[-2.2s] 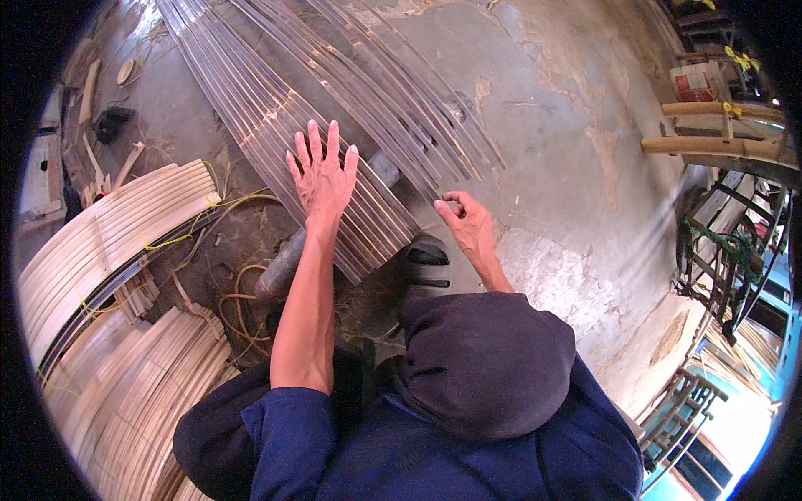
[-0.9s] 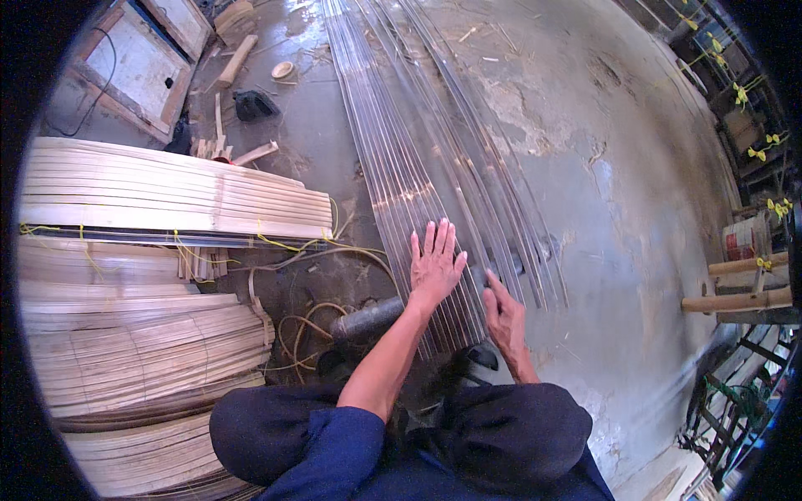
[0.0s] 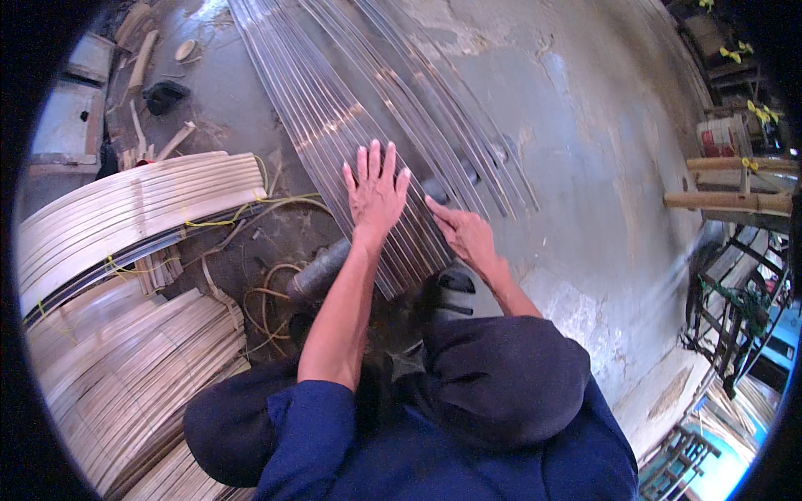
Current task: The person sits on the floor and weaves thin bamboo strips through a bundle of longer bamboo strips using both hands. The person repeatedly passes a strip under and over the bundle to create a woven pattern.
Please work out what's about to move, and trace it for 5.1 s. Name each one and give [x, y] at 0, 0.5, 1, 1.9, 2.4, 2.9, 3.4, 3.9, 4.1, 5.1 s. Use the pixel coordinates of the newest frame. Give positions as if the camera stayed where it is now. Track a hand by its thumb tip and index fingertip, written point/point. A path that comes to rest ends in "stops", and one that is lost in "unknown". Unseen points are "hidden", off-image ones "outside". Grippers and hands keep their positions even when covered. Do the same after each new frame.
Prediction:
long dark bamboo strip: [360, 109] [383, 134] [386, 135] hidden hidden hidden hidden hidden hidden hidden
long dark bamboo strip: hidden hidden hidden [453, 118] [437, 118] [455, 102] [394, 42] [344, 60] [347, 65] [359, 78]
right hand: [439, 220]/[432, 198] [449, 229]/[443, 223] [454, 227]/[448, 222] [500, 219]/[495, 223] [503, 218]/[497, 224] [525, 207]/[522, 209] [481, 159]/[476, 170] [448, 189]/[444, 198] [449, 199]/[445, 196] [448, 196]/[446, 177]

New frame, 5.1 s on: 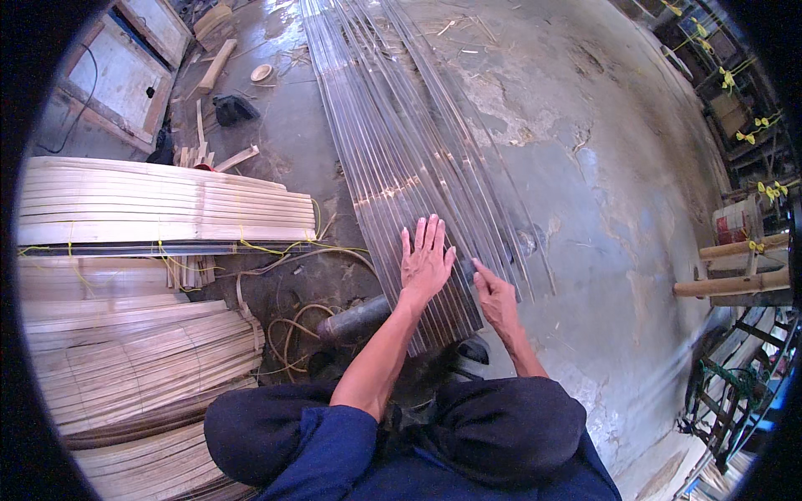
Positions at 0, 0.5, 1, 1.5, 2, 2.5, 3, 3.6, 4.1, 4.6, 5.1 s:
long dark bamboo strip: [420, 150] [416, 169] hidden hidden hidden hidden hidden hidden hidden hidden hidden
long dark bamboo strip: hidden hidden hidden hidden [458, 123] [449, 143] [412, 132] [417, 149] [423, 185] [440, 209] [443, 210]
right hand: [480, 273]/[481, 255] [520, 255]/[521, 240] [497, 284]/[506, 277] [493, 268]/[495, 268] [503, 256]/[511, 253] [493, 273]/[501, 273] [483, 260]/[480, 265] [472, 273]/[473, 256] [480, 286]/[478, 271] [481, 309]/[478, 305] [479, 311]/[479, 306]

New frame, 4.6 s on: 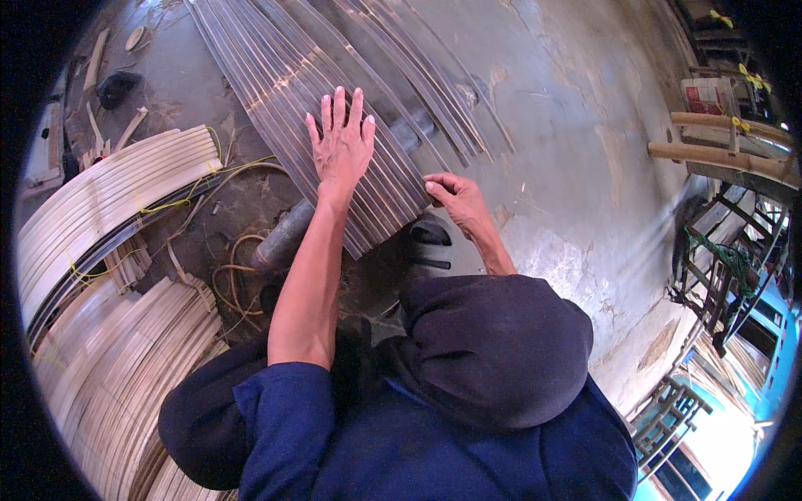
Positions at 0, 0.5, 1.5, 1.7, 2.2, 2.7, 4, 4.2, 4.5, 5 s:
long dark bamboo strip: [376, 80] [376, 80] [330, 34] [317, 36] [316, 31] [320, 46] hidden hidden hidden hidden
long dark bamboo strip: hidden hidden hidden hidden hidden hidden [358, 31] [332, 0] [316, 7] [326, 23]
left hand: [368, 119]/[357, 89] [371, 119]/[358, 91] [381, 126]/[360, 98] [380, 126]/[359, 99] [380, 122]/[359, 95] [379, 120]/[368, 93] [383, 120]/[369, 93] stops
right hand: [428, 185]/[424, 182] [425, 187]/[425, 182] [424, 153]/[422, 146] [418, 155]/[413, 134] [412, 140]/[410, 128] [414, 148]/[409, 133] [437, 129]/[441, 128] [426, 114]/[426, 127] [424, 136]/[425, 148] [429, 148]/[426, 128]

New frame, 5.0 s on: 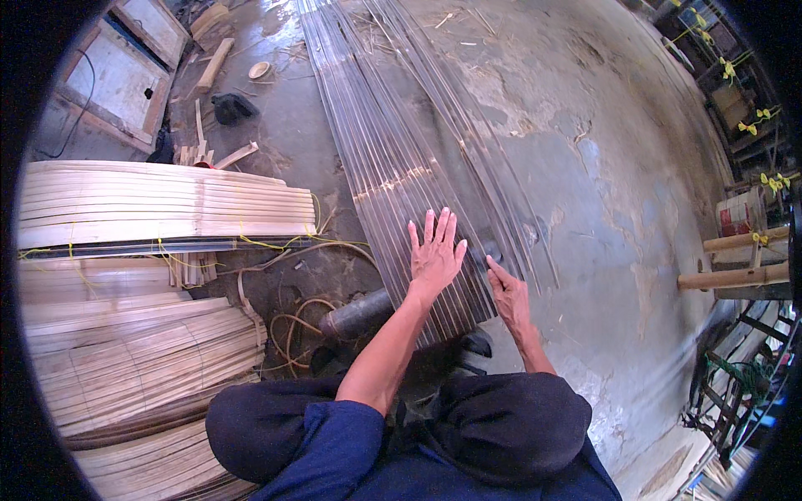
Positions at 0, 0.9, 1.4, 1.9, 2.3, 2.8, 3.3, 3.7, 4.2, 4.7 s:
long dark bamboo strip: [431, 145] [451, 195] [447, 204] [450, 207] hidden hidden hidden hidden hidden hidden
long dark bamboo strip: hidden hidden hidden hidden hidden hidden hidden [456, 121] [478, 119] [436, 139]
right hand: [490, 274]/[491, 256] [496, 304]/[492, 303] [490, 306]/[490, 304] [490, 305]/[491, 303] [508, 259]/[507, 271] [489, 269]/[488, 255] [493, 273]/[494, 256] [511, 259]/[516, 249] [542, 246]/[545, 249] [490, 268]/[492, 252]

